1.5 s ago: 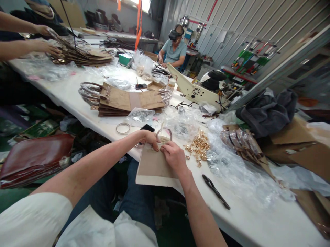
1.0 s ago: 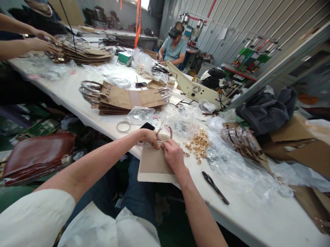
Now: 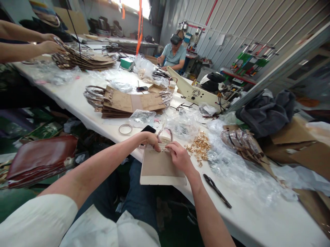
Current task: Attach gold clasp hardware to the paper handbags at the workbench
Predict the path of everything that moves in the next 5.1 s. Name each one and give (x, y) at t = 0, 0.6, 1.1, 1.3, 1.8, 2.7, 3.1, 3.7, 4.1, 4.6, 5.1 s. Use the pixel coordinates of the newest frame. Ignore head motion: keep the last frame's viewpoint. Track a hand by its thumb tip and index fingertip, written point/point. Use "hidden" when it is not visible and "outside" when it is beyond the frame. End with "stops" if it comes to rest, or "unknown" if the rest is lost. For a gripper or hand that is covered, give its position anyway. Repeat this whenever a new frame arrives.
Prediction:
black pliers: (217, 190) (217, 190) (217, 190) (217, 190) (217, 190) (212, 184) (221, 180) (195, 154) (178, 143) (174, 142) (173, 143)
right hand: (170, 148)/(165, 148) (168, 149)/(163, 149) (168, 148)/(163, 149) (169, 150)/(163, 149) (166, 153)/(161, 152) (202, 176)/(207, 176) (216, 177)/(218, 176) (200, 143)/(197, 157) (181, 134)/(178, 146) (179, 132)/(177, 147) (176, 133)/(175, 147)

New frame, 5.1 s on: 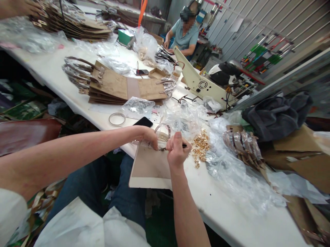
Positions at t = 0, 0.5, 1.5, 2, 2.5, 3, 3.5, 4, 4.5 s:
beige handbag panel with handle: (153, 165) (154, 167) (154, 170) (153, 171) (155, 171) stops
black pliers: (174, 148) (176, 152) (175, 154) (172, 151) (173, 149) (168, 151) (164, 142) (167, 154) (173, 148)
right hand: (178, 133)/(174, 149) (183, 138)/(178, 153) (180, 141)/(175, 157) (180, 140)/(177, 156) (186, 132)/(182, 150) (182, 132)/(181, 151) (167, 116)/(173, 131) (182, 136)/(179, 154) (185, 122)/(184, 141)

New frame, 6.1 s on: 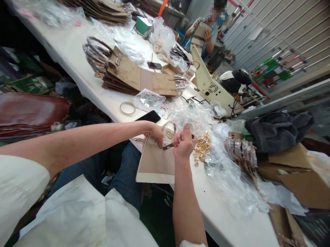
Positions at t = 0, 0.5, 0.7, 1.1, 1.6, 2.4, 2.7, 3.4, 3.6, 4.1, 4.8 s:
beige handbag panel with handle: (159, 161) (157, 161) (159, 160) (157, 162) (158, 160) (157, 161) (157, 161) (161, 161) (161, 161) (168, 169) (152, 198)
black pliers: (179, 142) (174, 137) (182, 143) (173, 144) (175, 134) (176, 144) (184, 145) (211, 175) (208, 185) (231, 203) (231, 203)
left hand: (162, 151)/(163, 144) (160, 150)/(164, 144) (159, 149)/(163, 146) (159, 148)/(163, 144) (160, 149)/(164, 144) (160, 149)/(163, 144) (161, 150)/(164, 146) (162, 149)/(163, 145) (162, 148)/(164, 144) (170, 156)/(170, 154) (153, 175)/(151, 174)
right hand: (188, 123)/(183, 141) (180, 113)/(181, 129) (195, 125)/(188, 144) (182, 129)/(176, 145) (184, 110)/(183, 128) (191, 131)/(180, 147) (199, 132)/(188, 148) (202, 163)/(203, 176) (197, 170)/(200, 177) (197, 162)/(190, 153) (184, 168)/(176, 163)

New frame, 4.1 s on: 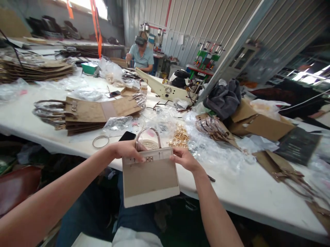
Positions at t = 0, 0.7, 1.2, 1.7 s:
beige handbag panel with handle: (150, 176) (139, 210) (146, 171) (145, 169)
left hand: (145, 165)/(147, 163) (121, 189)/(130, 189) (132, 155)/(124, 159) (131, 152)/(127, 154)
right hand: (169, 157)/(165, 153) (162, 168)/(157, 168) (161, 150)/(160, 150) (161, 150)/(161, 149)

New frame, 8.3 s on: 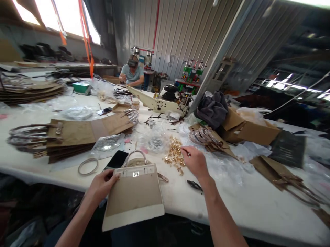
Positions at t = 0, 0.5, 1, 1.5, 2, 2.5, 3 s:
small metal clasp piece: (182, 150) (157, 145) hidden hidden hidden hidden hidden
small metal backing plate: hidden hidden hidden (157, 146) (158, 143) (161, 142) (162, 140)
right hand: (184, 151)/(181, 150) (160, 148)/(157, 149) (158, 146)/(158, 148) (157, 146)/(157, 148) (160, 142)/(159, 144) (163, 142)/(160, 142) (164, 141)/(162, 139)

